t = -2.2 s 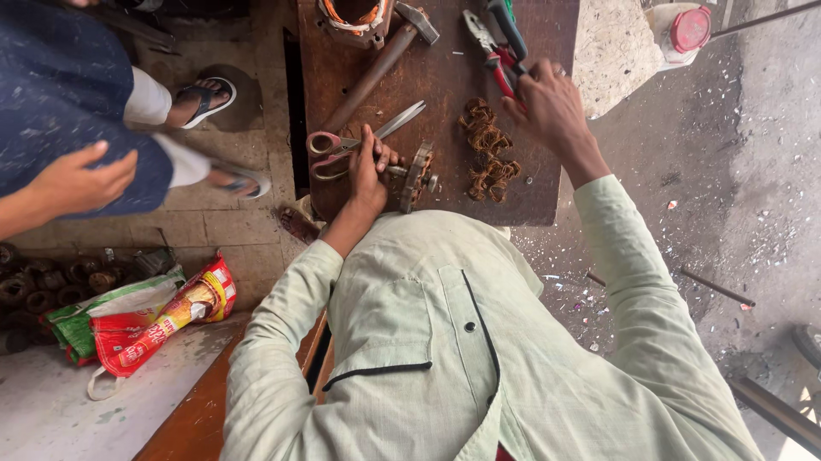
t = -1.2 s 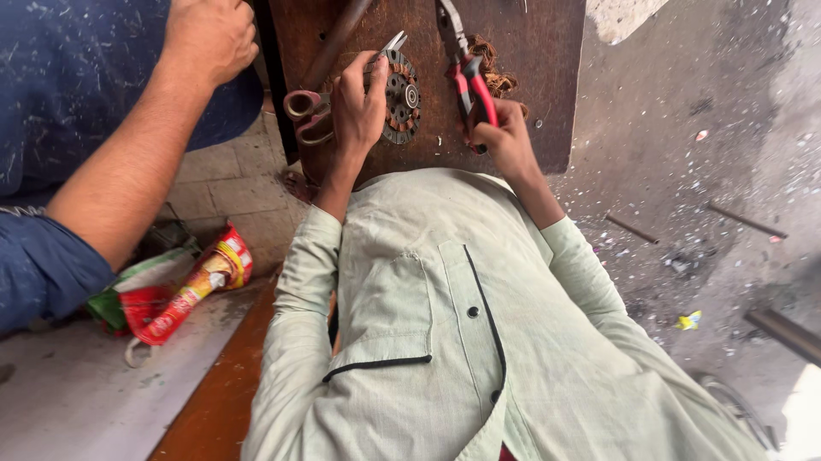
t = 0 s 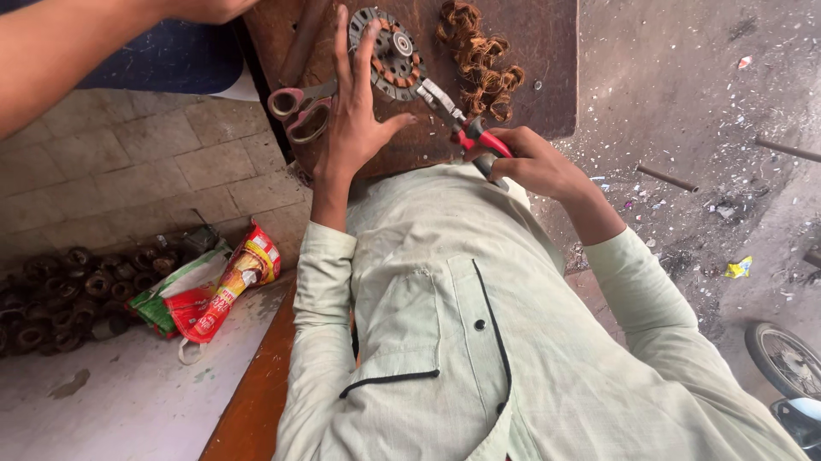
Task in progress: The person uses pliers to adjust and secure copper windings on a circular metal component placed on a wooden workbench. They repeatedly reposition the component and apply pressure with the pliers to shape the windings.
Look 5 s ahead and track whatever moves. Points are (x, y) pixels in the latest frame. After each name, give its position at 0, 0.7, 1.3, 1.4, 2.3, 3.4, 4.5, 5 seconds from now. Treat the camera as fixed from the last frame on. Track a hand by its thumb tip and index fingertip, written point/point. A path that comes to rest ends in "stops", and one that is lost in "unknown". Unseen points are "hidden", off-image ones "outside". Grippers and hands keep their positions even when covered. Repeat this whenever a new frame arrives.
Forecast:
red and black handled pliers: (462, 125) (462, 133) (463, 136) (463, 137) (455, 139) (452, 144) (453, 141) (457, 133)
round metal stator with copper windings: (390, 54) (397, 68) (403, 69) (403, 68) (404, 66) (418, 68) (419, 60) (410, 57)
left hand: (417, 111)/(371, 32) (412, 101)/(398, 83) (404, 102)/(400, 81) (403, 103)/(399, 81) (409, 96)/(402, 73) (417, 13)/(420, 5) (391, 14)/outside (376, 18)/(383, 7)
right hand: (497, 176)/(470, 158) (498, 170)/(473, 170) (500, 177)/(473, 170) (496, 176)/(474, 170) (474, 175)/(469, 162) (452, 197)/(445, 178) (454, 187)/(438, 174) (462, 169)/(464, 141)

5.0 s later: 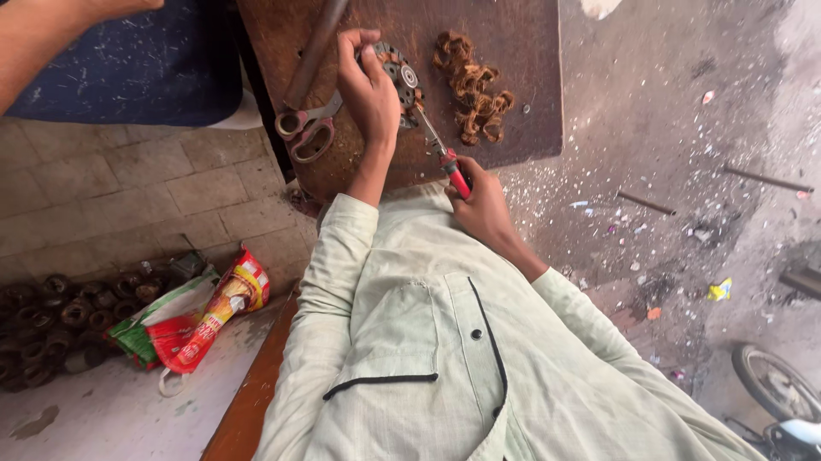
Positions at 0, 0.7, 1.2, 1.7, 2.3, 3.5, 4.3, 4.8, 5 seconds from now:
red and black handled pliers: (445, 155) (489, 104) (450, 146) (468, 130) (452, 149) (442, 148) (433, 147) stops
left hand: (367, 48)/(374, 39) (349, 65)/(345, 38) (368, 66)/(372, 33) (370, 64)/(356, 29) (371, 64)/(361, 31) (367, 45)/(371, 29) (368, 43)/(375, 28) (362, 39)/(375, 40) (366, 44)/(373, 32)
right hand: (450, 189)/(452, 163) (472, 142)/(468, 131) (449, 174)/(450, 170) (460, 169)/(458, 159) (454, 181)/(457, 177) (452, 171)/(443, 176) (441, 184)/(434, 180) (437, 182)/(430, 171) (432, 179)/(430, 169)

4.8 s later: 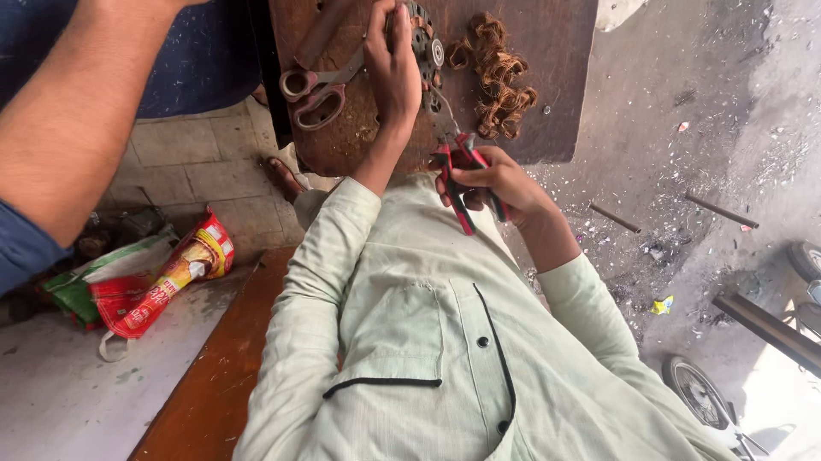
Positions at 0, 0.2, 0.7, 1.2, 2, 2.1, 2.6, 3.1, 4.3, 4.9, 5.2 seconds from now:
red and black handled pliers: (452, 141) (447, 142) (448, 138) (462, 125) (452, 147) (452, 146) (456, 135) (449, 139) (451, 145) stops
small copper wire coil: hidden hidden hidden hidden hidden hidden hidden hidden (420, 99) (447, 97) (447, 97)
left hand: (399, 13)/(411, 15) (404, 18)/(412, 6) (400, 24)/(400, 9) (383, 33)/(387, 18) (404, 36)/(397, 6) (406, 36)/(404, 15) (398, 34)/(403, 45) (397, 38)/(396, 57) (398, 37)/(393, 40) (413, 51)/(394, 19) (412, 51)/(398, 27)
right hand: (452, 176)/(445, 164) (446, 172)/(444, 161) (439, 161)/(429, 154) (451, 148)/(453, 137) (454, 169)/(445, 169) (454, 169)/(447, 169) (456, 152)/(442, 149) (444, 159)/(442, 159) (450, 165)/(445, 166) (456, 160)/(448, 158) (447, 162)/(442, 160)

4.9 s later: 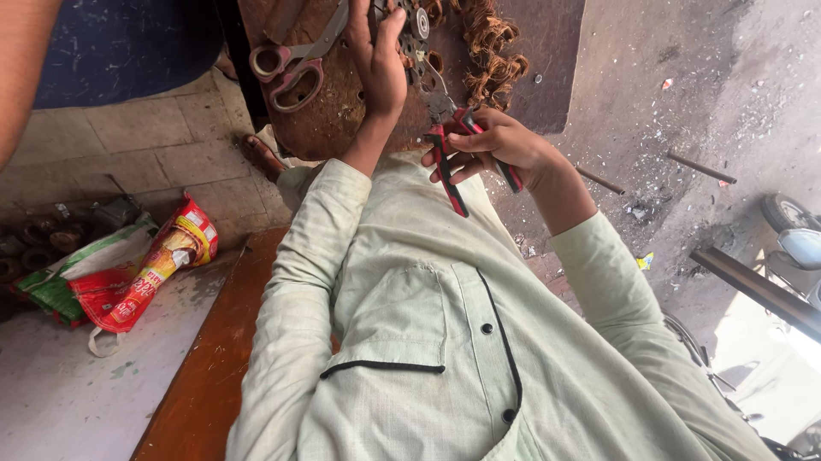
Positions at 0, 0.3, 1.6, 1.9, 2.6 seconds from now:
round metal stator with copper windings: (408, 29) (409, 32) (407, 22) (417, 28) (416, 14)
left hand: (396, 15)/outside (394, 15)/outside outside (403, 10)/outside (395, 4)/outside
right hand: (448, 135)/(439, 133) (439, 137)/(433, 135) (448, 140)/(439, 140) (460, 137)/(464, 141) (444, 131)/(442, 131)

